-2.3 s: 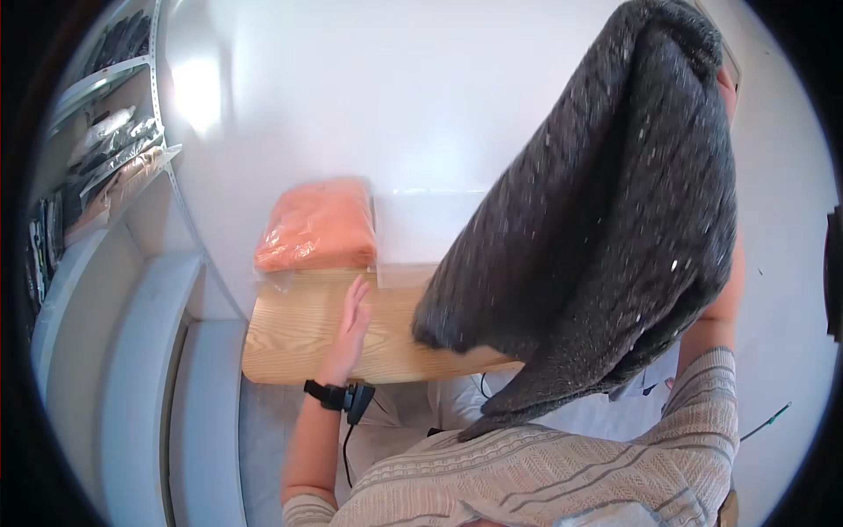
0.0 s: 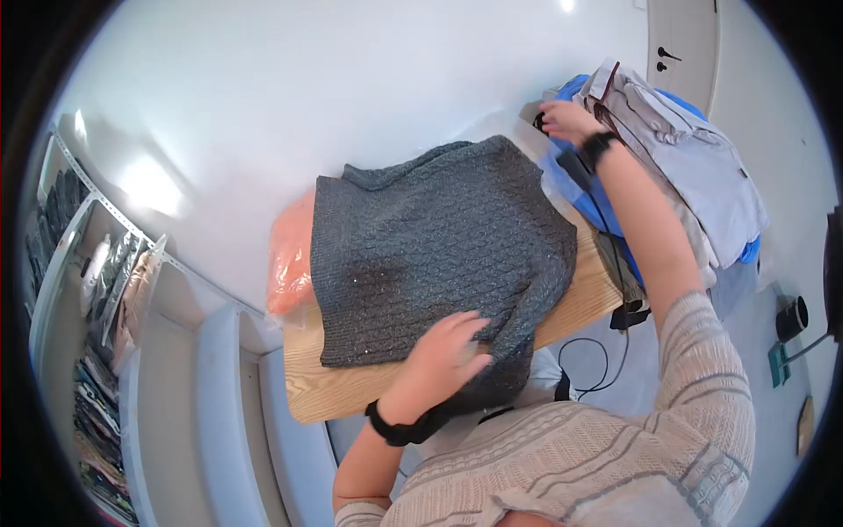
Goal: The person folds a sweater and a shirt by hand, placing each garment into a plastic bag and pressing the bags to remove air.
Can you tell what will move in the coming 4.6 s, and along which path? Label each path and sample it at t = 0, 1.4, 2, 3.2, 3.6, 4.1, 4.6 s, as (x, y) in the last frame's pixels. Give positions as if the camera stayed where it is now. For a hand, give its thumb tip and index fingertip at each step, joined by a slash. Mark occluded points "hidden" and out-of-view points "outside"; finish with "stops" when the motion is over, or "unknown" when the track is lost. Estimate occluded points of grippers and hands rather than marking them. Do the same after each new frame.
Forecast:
dark gray cable-knit sweater: (441, 257) (477, 294) (471, 291) (503, 275) (500, 280) (478, 293) (479, 298)
left hand: (483, 359)/(485, 321) (395, 421)/(396, 398) (335, 388)/(328, 379) (481, 320)/(464, 294) (384, 265)/(379, 253) (367, 366)/(358, 356) (346, 351)/(337, 342)
right hand: (543, 117)/(539, 112) (567, 381)/(577, 378) (651, 244)/(627, 249) (590, 298)/(582, 283) (616, 299)/(613, 280) (618, 285)/(619, 278) (622, 308)/(628, 301)

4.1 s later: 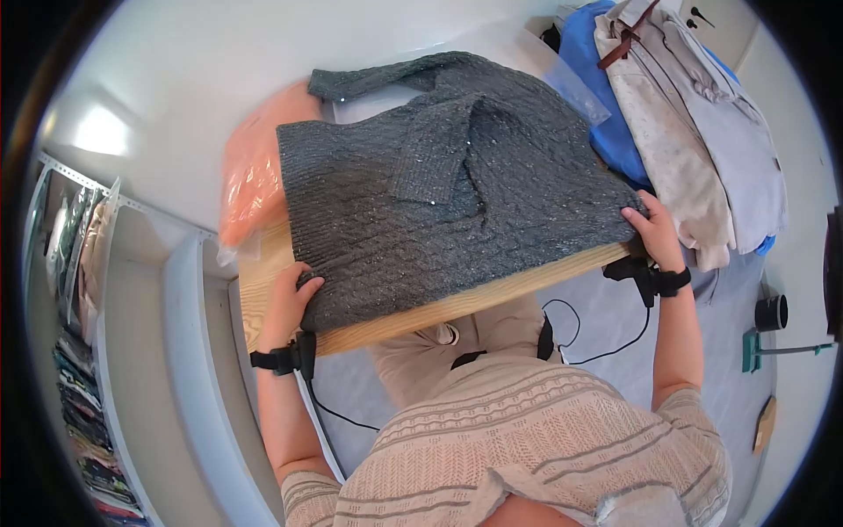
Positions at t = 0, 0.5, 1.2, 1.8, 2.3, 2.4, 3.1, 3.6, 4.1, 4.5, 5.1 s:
dark gray cable-knit sweater: (445, 198) (447, 204) (500, 189) (509, 186) (518, 187) (511, 185) (513, 194) (477, 203) (465, 217) stops
left hand: (315, 283)/(305, 270) (290, 268)/(281, 257) (420, 184)/(409, 150) (449, 151)/(463, 124) (482, 164)/(491, 145) (444, 150)/(439, 125) (274, 140)/(285, 115) (286, 319)/(290, 294) (276, 303)/(288, 267) (325, 343)/(337, 308) (363, 362)/(358, 314)
right hand: (622, 212)/(623, 204) (622, 240)/(629, 233) (639, 246)/(643, 231) (642, 231)/(646, 227) (636, 240)/(647, 239) (637, 238)/(650, 238) (628, 244)/(644, 237) (632, 246)/(629, 220) (641, 246)/(636, 225) (641, 255)/(633, 236) unknown

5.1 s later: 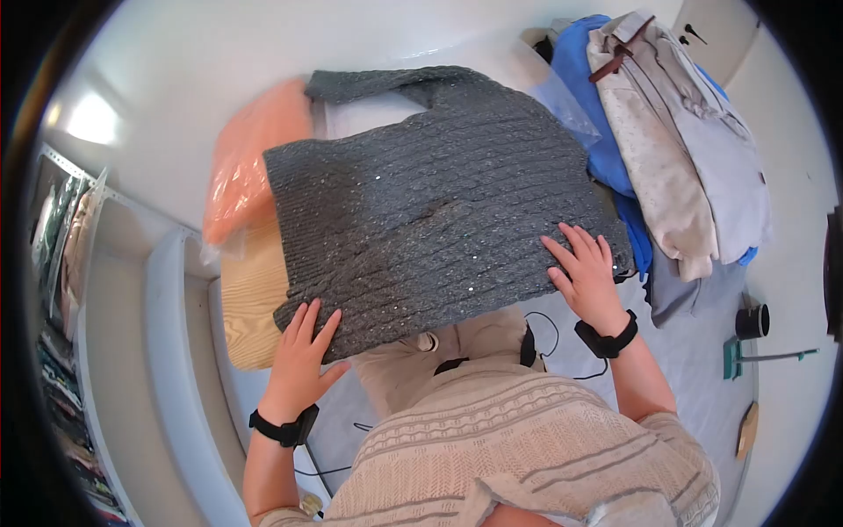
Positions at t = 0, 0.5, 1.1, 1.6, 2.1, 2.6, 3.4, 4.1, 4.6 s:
dark gray cable-knit sweater: (441, 217) (458, 206) (429, 208) (434, 207) (451, 246) (485, 230) (487, 229) (469, 237) (465, 233)
left hand: (340, 362)/(336, 312) (313, 353)/(312, 295) (295, 156)/(289, 136) (276, 183)/(273, 169) (287, 250)/(302, 233) (437, 172)/(479, 124) (344, 219)/(347, 163) (272, 222)/(275, 202) (291, 231)/(285, 220)

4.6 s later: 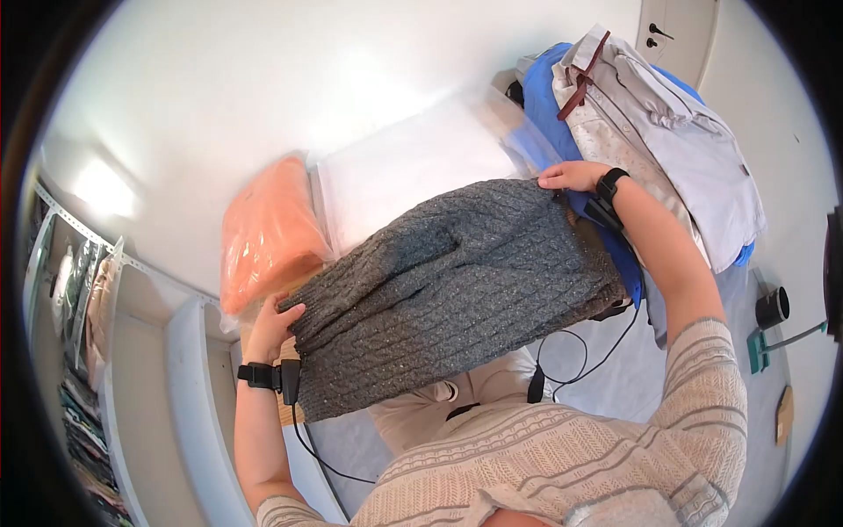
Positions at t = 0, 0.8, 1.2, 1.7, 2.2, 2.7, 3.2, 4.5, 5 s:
dark gray cable-knit sweater: (454, 290) (441, 301) (437, 299) (440, 301) (447, 300) (431, 304) (435, 308) (417, 309) (424, 306)
left hand: (298, 302)/(292, 291) (353, 329)/(353, 299) (419, 331)/(424, 293) (349, 325)/(364, 299) (349, 331)/(362, 309) (350, 338)/(344, 321) (421, 345)/(408, 295) (300, 386)/(304, 377) (294, 359)/(298, 355)
right hand: (540, 183)/(542, 189) (487, 218)/(495, 205) (479, 241)/(479, 235) (505, 267)/(504, 254) (535, 199)/(549, 199) (484, 295)/(465, 271) (484, 297)/(460, 278) (443, 344)/(433, 312) (471, 309)/(462, 283)

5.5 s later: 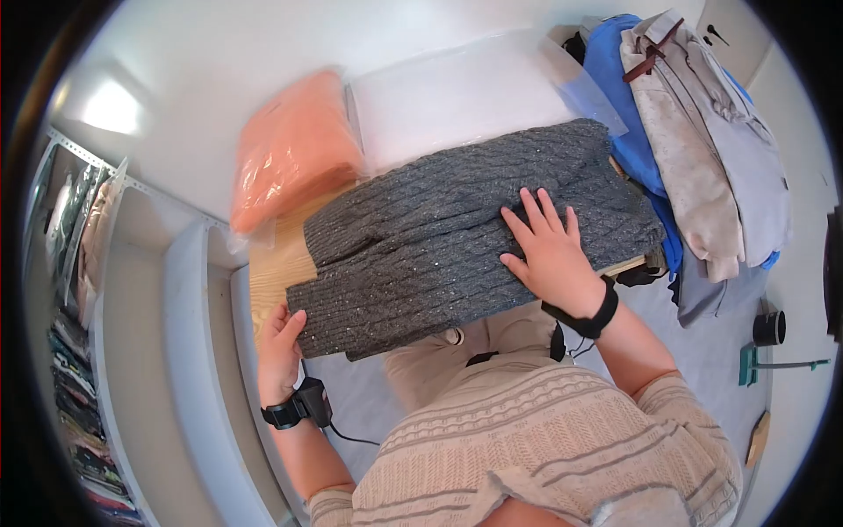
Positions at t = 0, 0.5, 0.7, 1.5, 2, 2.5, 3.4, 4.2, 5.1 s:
dark gray cable-knit sweater: (474, 235) (476, 227) (476, 226) (486, 230) (454, 257) (579, 203) (566, 212) stops
left hand: (305, 311)/(306, 295) (398, 285)/(385, 248) (405, 288)/(400, 251) (342, 261)/(349, 256) (285, 303)/(302, 287) (563, 123)/(574, 131) (551, 217)/(557, 183) (499, 171)/(491, 149) (560, 247)/(561, 218)
right hand: (502, 257)/(504, 212) (421, 353)/(398, 324) (432, 341)/(411, 316) (435, 289)/(436, 231) (407, 332)/(402, 267) (542, 231)/(511, 226) (611, 229)/(622, 222) (650, 223)/(640, 230) (608, 286)/(601, 235)

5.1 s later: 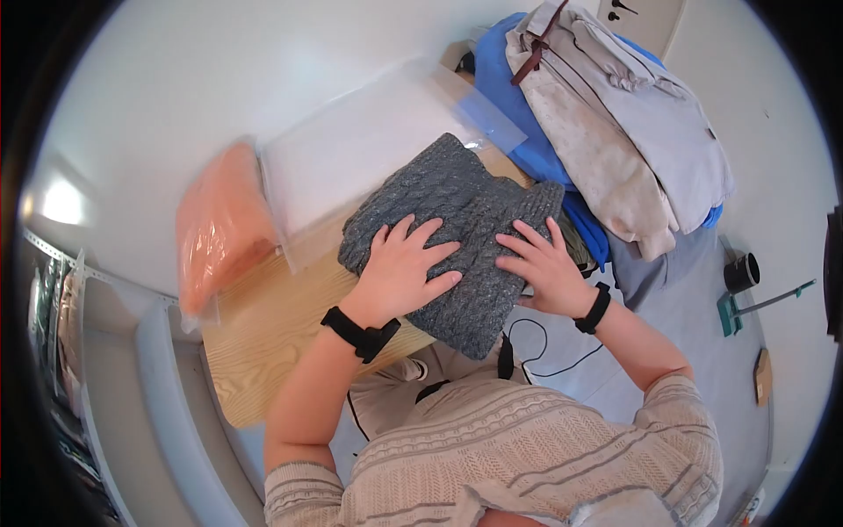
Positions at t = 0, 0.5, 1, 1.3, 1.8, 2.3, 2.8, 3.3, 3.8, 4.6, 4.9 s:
dark gray cable-knit sweater: (454, 244) (433, 262) (424, 257) (407, 269) (396, 262) (405, 263) (411, 282) (384, 242) (441, 245) (588, 220) (611, 226)
clear plastic bag: (369, 152) (369, 152) (369, 152) (369, 152) (369, 152) (369, 152) (369, 152) (369, 152) (369, 152) (388, 173) (393, 198)
left hand: (453, 276)/(451, 246) (440, 368)/(441, 300) (427, 333)/(408, 294) (408, 336)/(396, 304) (359, 277)/(374, 271) (367, 284)/(376, 275) (364, 306)/(367, 287) (330, 297)/(356, 263) (359, 286)/(359, 239) (389, 311)/(351, 284) (364, 308)/(371, 275)
right hand: (522, 298)/(495, 253) (500, 305)/(480, 278) (499, 332)/(485, 285) (496, 268)/(454, 229) (435, 228)/(371, 215) (436, 237)/(400, 234) (447, 279)/(394, 243) (408, 273)/(406, 216) (463, 289)/(441, 265) (606, 256)/(571, 236) (629, 257)/(593, 236)

